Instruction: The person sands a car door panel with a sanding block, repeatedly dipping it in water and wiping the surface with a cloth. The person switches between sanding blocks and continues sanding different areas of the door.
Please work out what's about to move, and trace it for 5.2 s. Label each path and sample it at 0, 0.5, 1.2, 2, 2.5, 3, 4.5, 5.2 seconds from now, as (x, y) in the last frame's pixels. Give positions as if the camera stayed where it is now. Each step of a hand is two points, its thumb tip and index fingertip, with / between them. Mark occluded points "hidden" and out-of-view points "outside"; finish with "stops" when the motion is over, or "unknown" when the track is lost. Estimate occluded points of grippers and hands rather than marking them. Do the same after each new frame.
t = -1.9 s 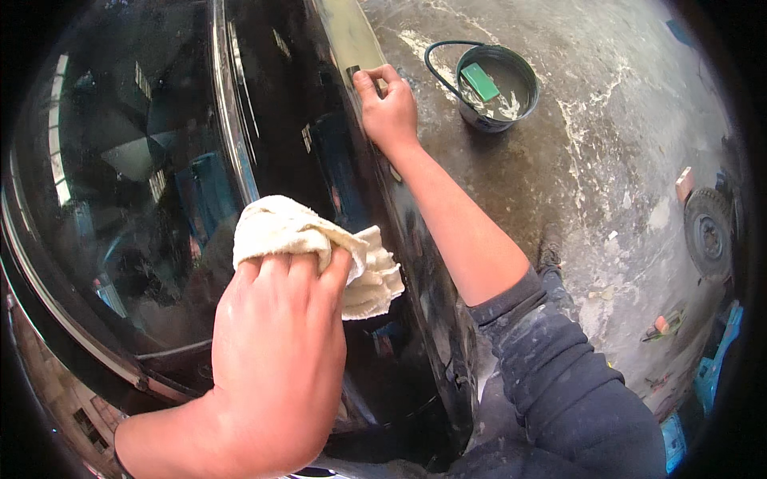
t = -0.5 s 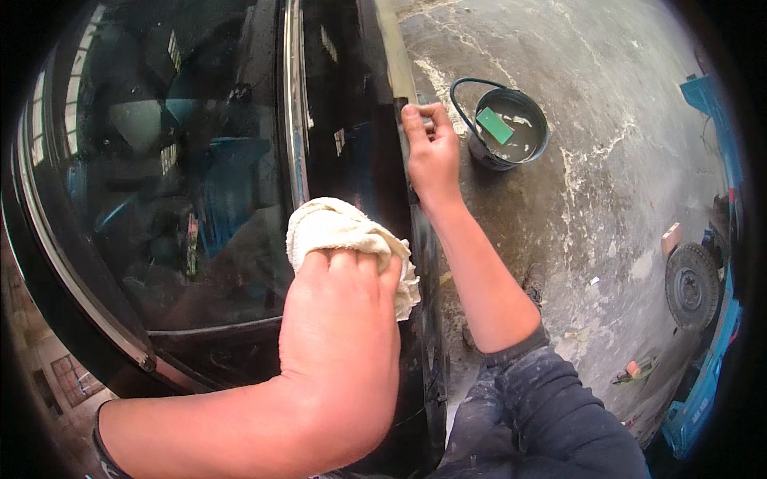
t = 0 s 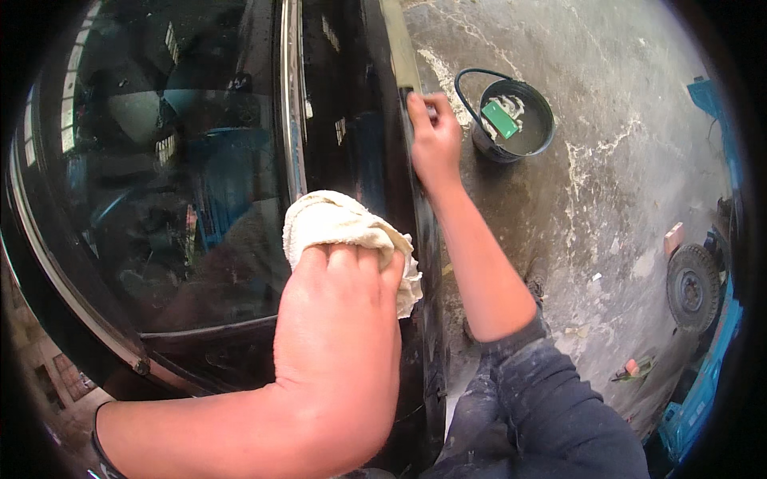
cream cloth rag: (352, 237) (359, 239) (362, 246) (375, 248) (381, 300) (383, 302) (372, 299) (365, 308)
sanding block wrapped in black sandpaper: (418, 103) (413, 100) (415, 177) (430, 231) (426, 253) (431, 262) (437, 190) (423, 262)
left hand: (368, 308)/(374, 250) (360, 305)/(371, 253) (358, 305)/(372, 253) (365, 311)/(386, 262) (369, 348)/(379, 320) (366, 354)/(375, 325) (348, 350)/(364, 316) (353, 358)/(366, 325)
right hand: (408, 99)/(408, 107) (407, 102)/(410, 108) (409, 164)/(408, 164) (420, 223)/(423, 213) (414, 246)/(422, 236) (420, 261)/(427, 252) (434, 192)/(437, 193) (415, 269)/(421, 262)

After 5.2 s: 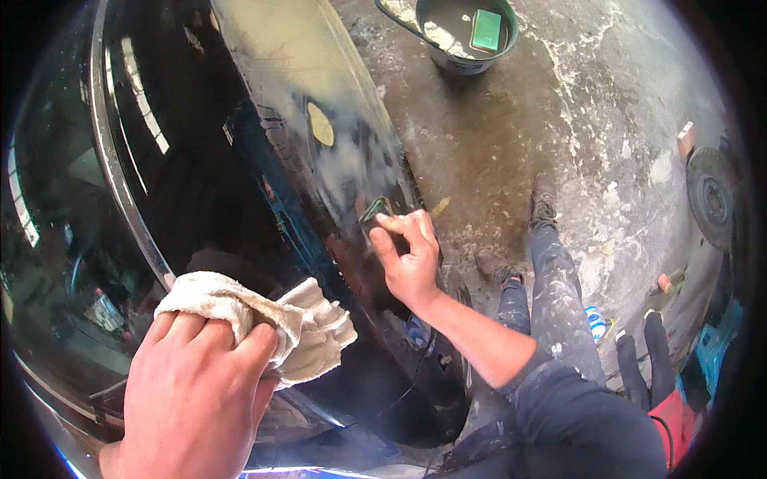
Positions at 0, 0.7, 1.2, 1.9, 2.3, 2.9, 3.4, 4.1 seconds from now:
cream cloth rag: (264, 321) (251, 346) (214, 368) (207, 326) (203, 327) (194, 326) (189, 321) (192, 314)
sanding block wrapped in black sandpaper: (381, 219) (375, 107) (361, 174) (374, 166) (388, 205) (361, 117) (356, 108) (389, 219)
left hand: (267, 381)/(262, 346) (255, 391)/(220, 374) (225, 428)/(189, 451) (221, 366)/(172, 386) (215, 371)/(169, 394) (206, 377)/(158, 399) (196, 382)/(145, 406) (208, 372)/(146, 399)
right hand: (373, 230)/(379, 220) (368, 116)/(372, 113) (364, 202)/(365, 183) (370, 172)/(371, 162) (383, 219)/(383, 201) (354, 123)/(355, 113) (351, 116)/(351, 107) (381, 233)/(381, 211)

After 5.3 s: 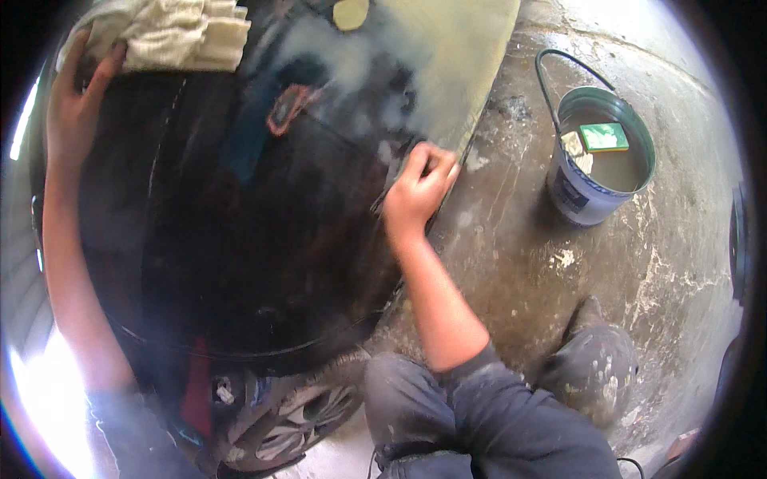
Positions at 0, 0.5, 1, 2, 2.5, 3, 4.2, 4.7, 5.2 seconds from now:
cream cloth rag: (162, 34) (173, 31) (163, 32) (164, 22) (167, 35) hidden (170, 28) (170, 47) (164, 38)
sanding block wrapped in black sandpaper: (419, 160) (435, 149) (447, 140) (433, 145) (382, 169) (365, 172) (345, 173) (347, 163) (414, 106)
left hand: (115, 57)/(91, 36) (122, 49)/(107, 26) (116, 47)/(96, 26) (115, 45)/(100, 24) (118, 44)/(101, 21) unknown
right hand: (415, 157)/(419, 160) (435, 140)/(435, 145) (447, 129)/(447, 138) (421, 138)/(429, 141) (381, 161)/(397, 154) (359, 168)/(376, 155) (336, 161)/(357, 146) (347, 154)/(365, 138) (382, 117)/(401, 109)

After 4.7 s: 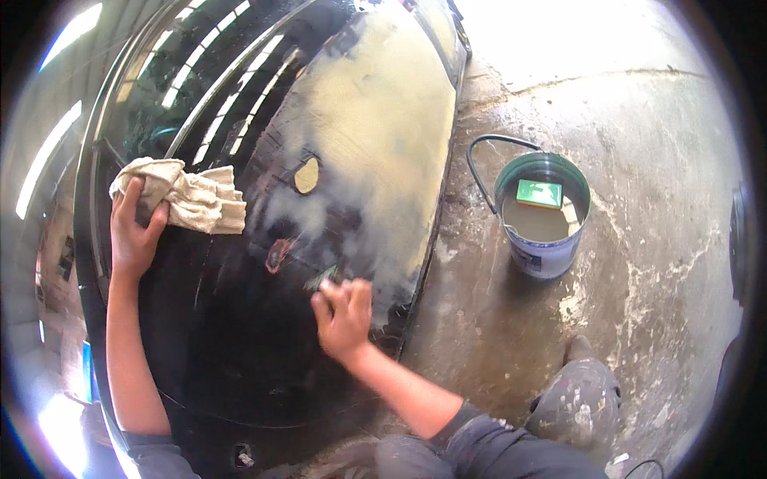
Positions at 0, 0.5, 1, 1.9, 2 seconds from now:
cream cloth rag: (182, 195) (176, 186) (173, 181) stops
sanding block wrapped in black sandpaper: (325, 285) (366, 234) (380, 215) (343, 311) (347, 304)
left hand: (158, 204)/(142, 175) (152, 194)/(131, 168) (146, 191)/(128, 164) stops
right hand: (324, 279)/(335, 265) (344, 247)/(357, 238) (366, 231)/(377, 227) (345, 281)/(358, 271) (343, 287)/(357, 276)

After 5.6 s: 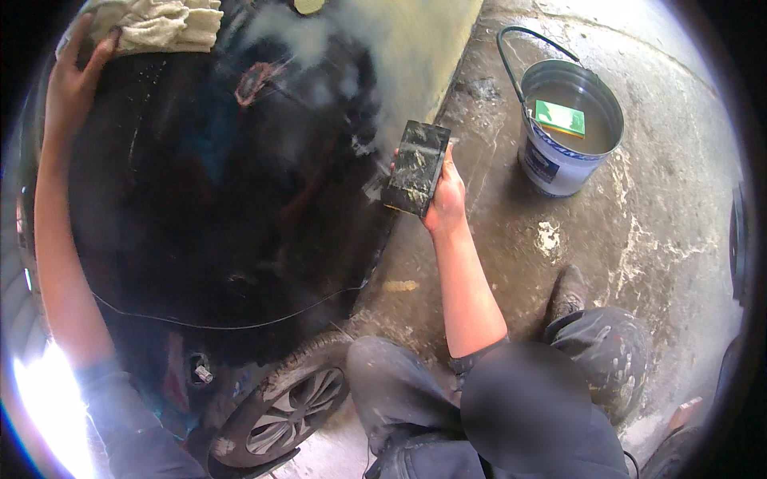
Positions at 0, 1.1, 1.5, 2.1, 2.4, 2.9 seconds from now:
cream cloth rag: (144, 25) (143, 25) (144, 25) (148, 27) (153, 19) (129, 53)
sanding block wrapped in black sandpaper: (417, 168) (390, 195) (393, 199) (392, 199) (395, 196) (383, 204)
right hand: (451, 144)/(413, 137) (392, 179)/(407, 179) (385, 195)/(407, 181) (388, 190)/(417, 182) (393, 189)/(421, 183) (380, 201)/(400, 194)

